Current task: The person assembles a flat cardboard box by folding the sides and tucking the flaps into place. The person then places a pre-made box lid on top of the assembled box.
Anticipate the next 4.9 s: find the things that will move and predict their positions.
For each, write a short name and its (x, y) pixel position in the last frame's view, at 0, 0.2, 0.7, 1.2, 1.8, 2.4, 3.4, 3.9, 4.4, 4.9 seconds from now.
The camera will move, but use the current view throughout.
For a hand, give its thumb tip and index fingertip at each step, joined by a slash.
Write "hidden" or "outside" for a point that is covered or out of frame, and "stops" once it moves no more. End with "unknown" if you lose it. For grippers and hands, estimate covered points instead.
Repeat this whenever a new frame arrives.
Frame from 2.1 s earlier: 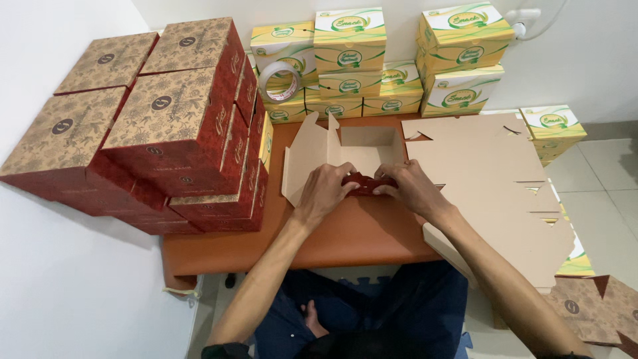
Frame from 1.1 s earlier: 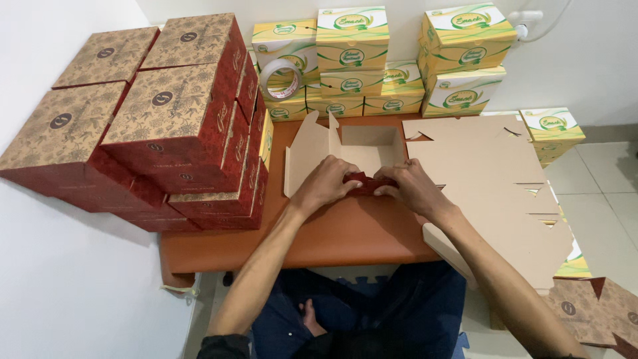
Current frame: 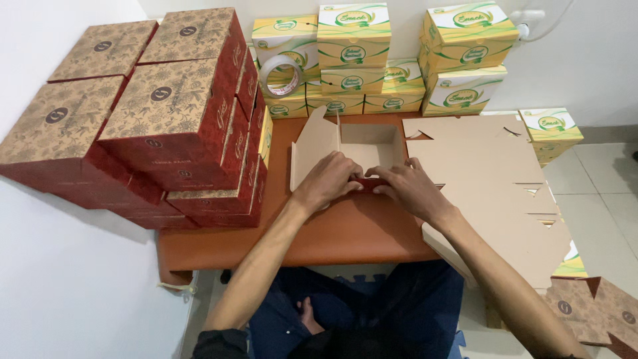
red and tan cardboard box with hinged lid: (361, 157) (361, 154) (364, 178) (366, 180) (366, 178) (358, 161) stops
left hand: (359, 186)/(360, 182) (360, 190)/(361, 186) (340, 203)/(349, 198) (305, 174)/(295, 154) (402, 228)/(372, 196) (361, 200)/(364, 189) (349, 198)/(350, 191) (351, 199)/(351, 194) (349, 199)/(350, 191) (349, 199)/(352, 189)
right hand: (374, 189)/(373, 177) (377, 189)/(375, 179) (391, 169)/(391, 146) (388, 135)/(381, 112) (394, 156)/(396, 153) (387, 186)/(381, 177) (374, 180)/(377, 173) (365, 188)/(374, 179) (370, 182)/(373, 177) (366, 185)/(367, 178)

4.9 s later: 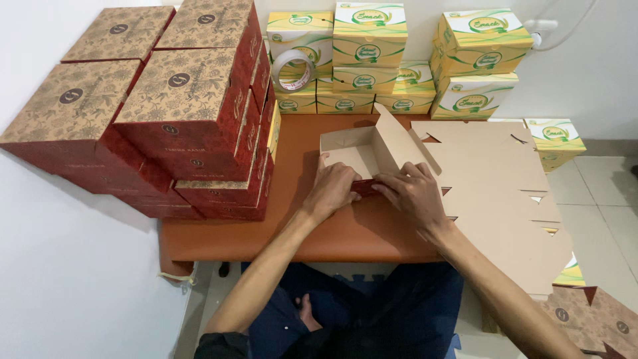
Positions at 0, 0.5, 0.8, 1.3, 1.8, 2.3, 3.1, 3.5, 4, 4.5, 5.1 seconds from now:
red and tan cardboard box with hinged lid: (366, 158) (365, 157) (364, 157) (364, 157) (365, 157) (361, 158) (359, 174) (363, 168) (365, 167) (368, 160) (364, 162)
left hand: (356, 197)/(359, 187) (354, 194)/(354, 187) (355, 193)/(356, 185) (356, 195)/(358, 186) (353, 192)/(357, 186) (357, 191)/(357, 185) (333, 167)/(323, 155) (314, 125)/(300, 119) (323, 141)/(325, 125) (318, 144)/(322, 107) (325, 154)/(332, 126)
right hand: (375, 184)/(377, 177) (372, 185)/(373, 179) (368, 189)/(366, 182) (365, 194)/(365, 185) (367, 190)/(369, 182) (423, 169)/(428, 157) (413, 156)/(418, 146) (419, 137)/(432, 108) (413, 143)/(413, 118) (417, 149)/(415, 105) (408, 154)/(408, 125)

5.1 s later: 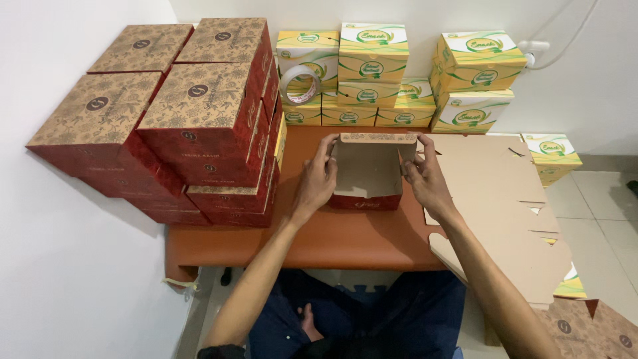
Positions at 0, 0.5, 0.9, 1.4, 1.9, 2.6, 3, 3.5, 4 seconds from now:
left hand: (332, 164)/(339, 137) (332, 164)/(341, 133) (332, 174)/(341, 145) (335, 180)/(341, 154) (332, 174)/(341, 145) (332, 187)/(341, 153) (334, 190)/(338, 156) (339, 190)/(348, 154) (338, 186)/(348, 166)
right hand: (411, 166)/(411, 138) (409, 166)/(408, 136) (406, 174)/(402, 145) (402, 179)/(400, 151) (408, 178)/(400, 152) (404, 174)/(395, 145) (405, 182)/(396, 152) (402, 193)/(391, 158) (395, 185)/(390, 161)

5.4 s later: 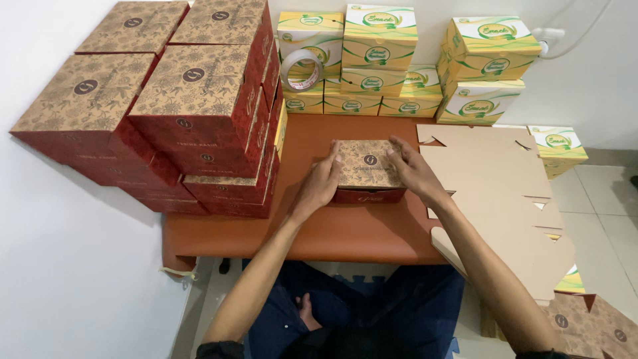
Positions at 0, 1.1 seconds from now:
left hand: (339, 160)/(341, 139) (356, 174)/(353, 146)
right hand: (386, 149)/(388, 134) (370, 166)/(388, 137)

